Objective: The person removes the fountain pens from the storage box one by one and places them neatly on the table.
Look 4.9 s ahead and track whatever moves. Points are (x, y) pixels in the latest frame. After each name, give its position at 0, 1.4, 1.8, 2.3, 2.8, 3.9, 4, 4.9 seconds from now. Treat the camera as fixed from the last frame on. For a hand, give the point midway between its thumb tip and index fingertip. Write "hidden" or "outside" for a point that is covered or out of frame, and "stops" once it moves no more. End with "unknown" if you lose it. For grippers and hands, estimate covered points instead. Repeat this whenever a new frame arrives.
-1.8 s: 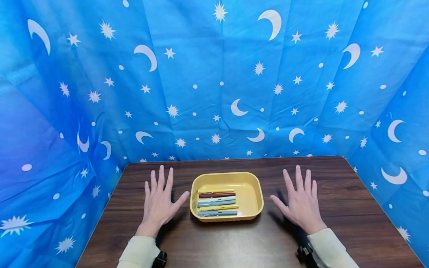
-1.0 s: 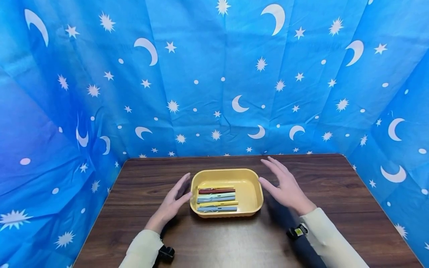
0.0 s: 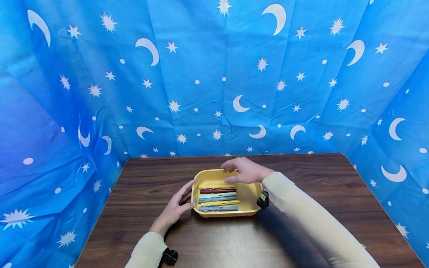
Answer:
yellow fountain pen: (218, 187) (217, 186) (217, 186) (217, 185) (217, 185) (219, 181) (220, 180) (242, 167)
right hand: (213, 173) (213, 186) (215, 185) (216, 185) (215, 185) (219, 177) (220, 176) (244, 167)

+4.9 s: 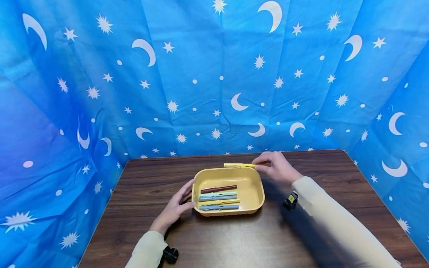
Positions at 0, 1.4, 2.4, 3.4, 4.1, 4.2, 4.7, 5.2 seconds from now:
yellow fountain pen: (241, 165) (279, 173) (277, 174) (277, 173) (277, 174) (277, 174) (281, 175) (281, 175)
right hand: (243, 166) (278, 171) (275, 173) (275, 172) (275, 172) (275, 172) (274, 169) (262, 159)

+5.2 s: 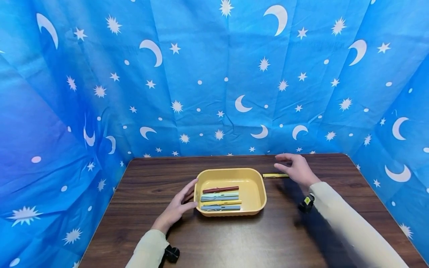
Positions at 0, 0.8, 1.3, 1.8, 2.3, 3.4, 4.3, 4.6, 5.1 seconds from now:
right hand: (265, 161) (234, 155) (219, 157) (212, 163) (210, 172) (213, 184) (217, 188) stops

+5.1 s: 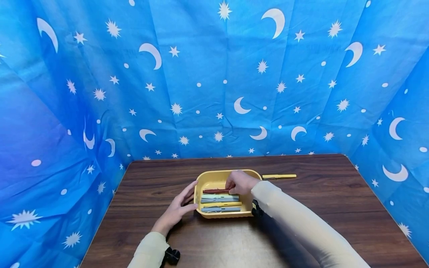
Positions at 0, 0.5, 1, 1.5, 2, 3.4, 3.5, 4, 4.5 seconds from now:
dark red fountain pen: (221, 191) (221, 191) (221, 191) (221, 188) (220, 185) (239, 178) (241, 177) (253, 170) (268, 165)
right hand: (218, 189) (219, 190) (219, 190) (218, 188) (218, 186) (235, 179) (236, 177) (249, 171) (263, 166)

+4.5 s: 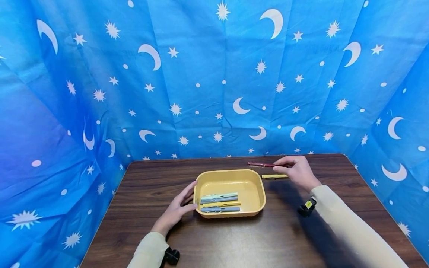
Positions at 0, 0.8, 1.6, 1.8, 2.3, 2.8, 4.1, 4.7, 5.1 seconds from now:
dark red fountain pen: (267, 165) (282, 175) (282, 186) stops
right hand: (263, 166) (278, 176) (277, 183) (277, 185) (278, 186) (277, 185) stops

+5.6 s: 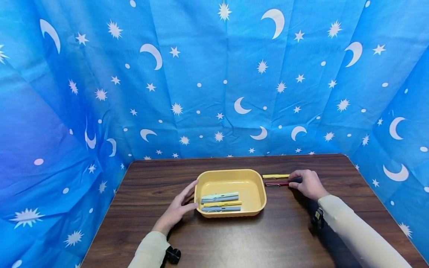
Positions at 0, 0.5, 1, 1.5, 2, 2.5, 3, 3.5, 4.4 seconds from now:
right hand: (278, 180) (281, 171) (265, 164) (245, 164) (225, 163) (212, 166) (210, 173) (211, 184) (213, 193)

